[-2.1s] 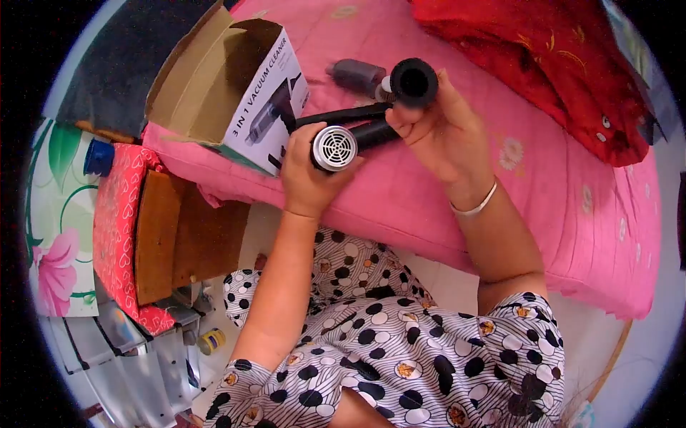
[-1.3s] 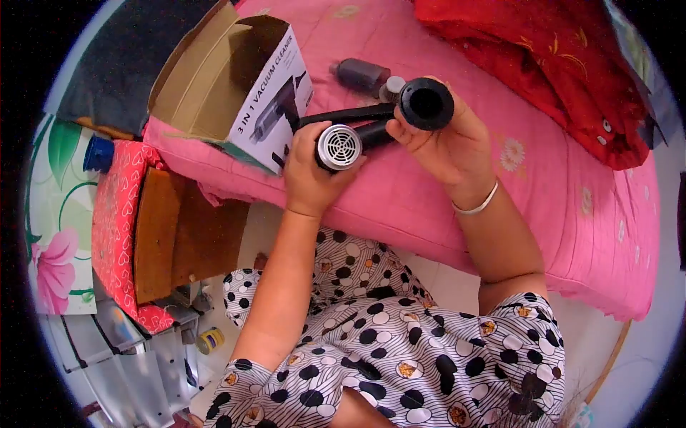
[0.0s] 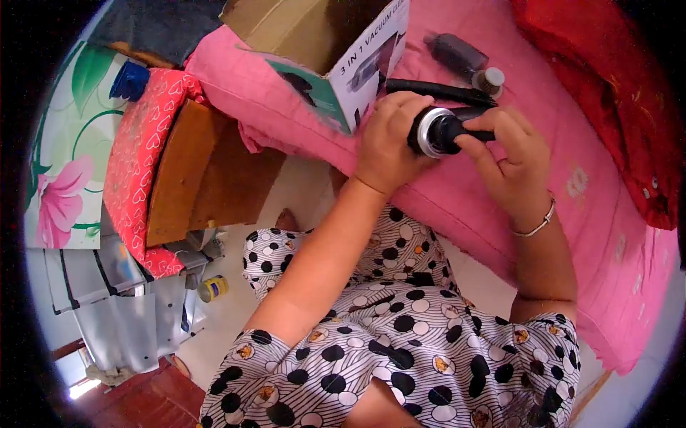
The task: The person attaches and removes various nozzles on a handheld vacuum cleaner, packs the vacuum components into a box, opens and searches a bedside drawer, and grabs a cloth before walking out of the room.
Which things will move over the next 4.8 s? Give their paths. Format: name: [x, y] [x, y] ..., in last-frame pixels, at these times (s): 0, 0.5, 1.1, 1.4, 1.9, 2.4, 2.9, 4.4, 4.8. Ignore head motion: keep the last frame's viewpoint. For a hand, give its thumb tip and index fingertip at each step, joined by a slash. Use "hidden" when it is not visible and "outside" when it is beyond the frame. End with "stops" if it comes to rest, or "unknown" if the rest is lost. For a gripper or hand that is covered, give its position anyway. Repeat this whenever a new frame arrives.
black handheld vacuum body with silver ring: [428, 133] [428, 134] [428, 133] [427, 132] [423, 129] [417, 125] stops
black funnel-shaped nozzle: [451, 132] [454, 134] [449, 136] [446, 135] [445, 129] [438, 121] [432, 115] [436, 110] [436, 109]
right hand: [460, 138]/[474, 129] [454, 140]/[473, 132] [450, 145]/[470, 138] [447, 142]/[467, 138] [446, 132]/[468, 135] [441, 119]/[462, 123] [436, 115]/[438, 108] [440, 108]/[444, 107] [440, 104]/[443, 105]

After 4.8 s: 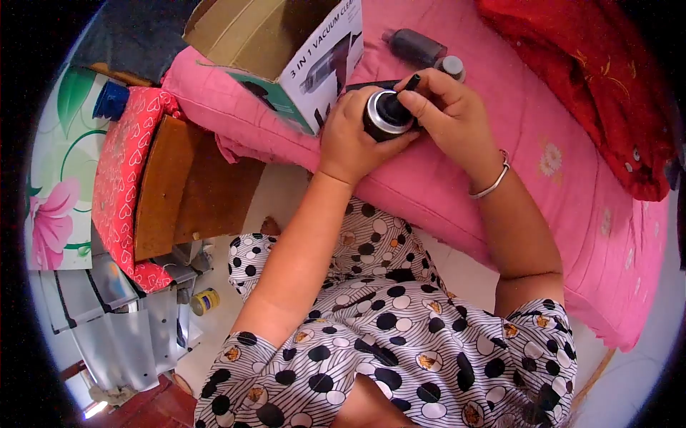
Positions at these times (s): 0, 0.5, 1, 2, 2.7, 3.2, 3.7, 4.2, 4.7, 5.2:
black funnel-shaped nozzle: [397, 103] [395, 103] [394, 106] [393, 107] [396, 108] [410, 92] [422, 85] [445, 80] [506, 74] [497, 79]
right hand: [400, 98]/[404, 98] [395, 106]/[410, 100] [399, 107]/[402, 98] [399, 108]/[402, 96] [401, 109]/[407, 100] [413, 85]/[418, 91] [436, 66]/[431, 81] [469, 64]/[449, 73] [513, 71]/[500, 76] [517, 73]/[495, 67]

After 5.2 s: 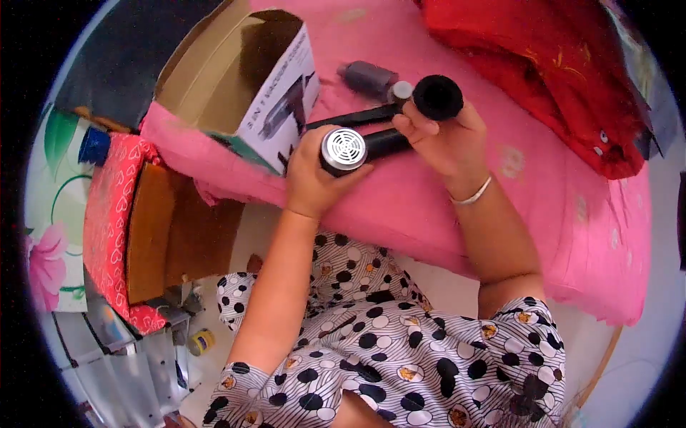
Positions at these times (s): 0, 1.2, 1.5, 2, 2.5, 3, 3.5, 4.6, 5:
black funnel-shaped nozzle: [437, 97] [400, 132] [381, 140] [356, 151] [350, 151] [347, 149] stops
right hand: [457, 87]/[433, 87] [415, 112]/[403, 112] [390, 132]/[384, 126] [369, 148]/[366, 137] [364, 153]/[362, 140] [358, 148]/[359, 137] [353, 144]/[357, 133] [350, 144]/[357, 138] [347, 142]/[353, 134]

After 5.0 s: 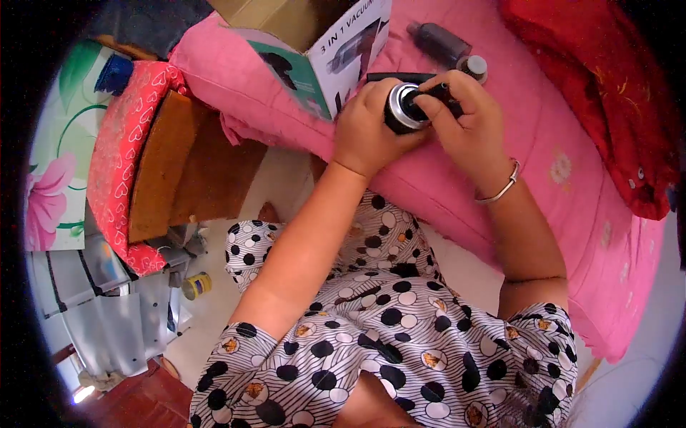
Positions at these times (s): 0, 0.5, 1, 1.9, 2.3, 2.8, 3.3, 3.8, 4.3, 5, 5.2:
black handheld vacuum body with silver ring: [402, 111] [402, 110] [402, 110] [401, 119] [402, 119] [399, 122] [399, 122] [401, 121] [398, 122] [383, 114] [375, 96]
white pleated cone filter: [473, 68] [473, 68] [473, 68] [472, 64] [489, 55] [434, 89] [421, 97] [422, 100] [414, 97] [398, 80] [391, 52]
long black brush nozzle: [407, 77] [407, 77] [407, 77] [407, 77] [407, 77] [407, 77] [407, 77] [411, 81] [462, 42] [458, 50] [469, 42]
left hand: [424, 124]/[400, 83] [430, 123]/[403, 85] [429, 125]/[406, 85] [420, 139]/[395, 89] [423, 139]/[399, 88] [423, 140]/[400, 87] [423, 138]/[401, 86] [424, 140]/[397, 86] [418, 139]/[391, 87] [412, 136]/[376, 79] [405, 116]/[362, 56]
right hand: [421, 100]/[428, 93] [426, 100]/[425, 87] [437, 92]/[435, 84] [482, 59]/[488, 46] [485, 60]/[495, 42] [439, 105]/[448, 52] [466, 75]/[470, 45] [450, 95]/[447, 77] [473, 71]/[462, 72] [462, 58]/[462, 50] [478, 79]/[466, 56]

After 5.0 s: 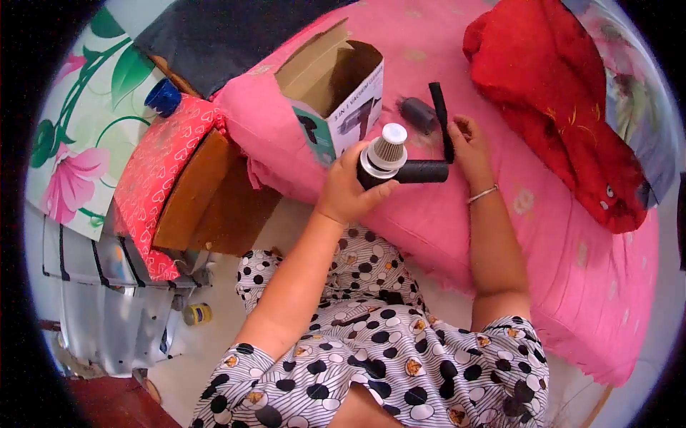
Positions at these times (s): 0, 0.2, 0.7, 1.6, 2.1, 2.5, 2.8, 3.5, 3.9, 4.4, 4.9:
black handheld vacuum body with silver ring: [377, 170] [372, 156] [361, 164] [368, 167] [363, 163] [364, 162] [365, 165] [370, 170] [371, 170] [373, 174] [385, 173]
black funnel-shaped nozzle: hidden hidden hidden hidden hidden hidden hidden [382, 154] [384, 153] [386, 159] [396, 159]
white pleated cone filter: [389, 146] [384, 125] [374, 129] [383, 143] [378, 140] [381, 140] [383, 142] [409, 126] [423, 121] [433, 119] [464, 130]
long black brush nozzle: [442, 120] [428, 114] stops
translucent gray dust cup: [418, 114] [418, 114] [418, 114] [392, 119] [386, 132] [391, 134] [393, 137] [412, 126] [426, 120] [436, 119] [468, 129]
left hand: [398, 186]/[374, 144] [391, 171]/[365, 127] [382, 178]/[356, 133] [386, 186]/[364, 146] [385, 179]/[357, 139] [386, 178]/[360, 139] [388, 181]/[364, 141] [386, 185]/[369, 144] [387, 186]/[368, 144] [389, 191]/[370, 147] [399, 189]/[383, 152]
right hand: [445, 126]/[446, 120] [449, 142]/[441, 125] [424, 104]/[425, 93] [385, 132]/[422, 69] [378, 143]/[423, 93] [381, 146]/[420, 88] [382, 151]/[422, 88] [401, 139]/[438, 86] [442, 116]/[435, 92] [450, 113]/[443, 98] [466, 125]/[479, 113]

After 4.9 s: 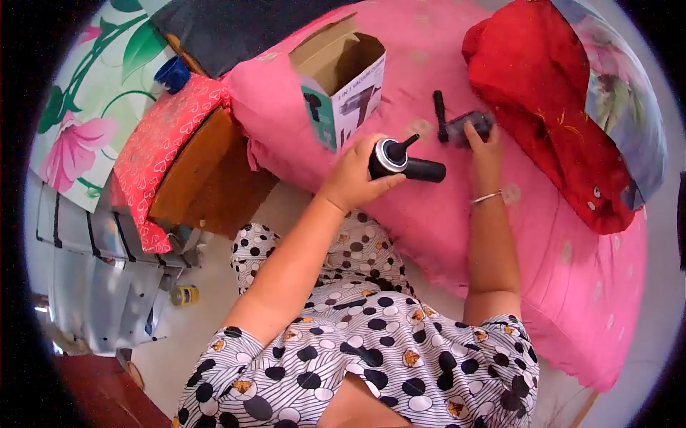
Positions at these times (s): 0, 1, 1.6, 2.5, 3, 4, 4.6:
black handheld vacuum body with silver ring: [387, 162] [421, 145] [403, 147] [382, 151] [383, 154] [381, 155] [390, 150]
white pleated cone filter: [465, 129] [450, 147] [432, 145] [384, 188] stops
translucent gray dust cup: [469, 128] [459, 144] [470, 143] [410, 125] [402, 126] [405, 127] [413, 124]
left hand: [400, 179]/[387, 141] [435, 150]/[433, 111] [432, 148]/[437, 125] [383, 188]/[388, 170] [383, 189]/[389, 169] [385, 187]/[390, 168] [387, 184]/[390, 166]
right hand: [468, 125]/[481, 116] [476, 135]/[466, 125] [483, 135]/[481, 127] [398, 133]/[425, 100] [393, 141]/[413, 93] [390, 151]/[423, 97] [415, 161]/[421, 128]

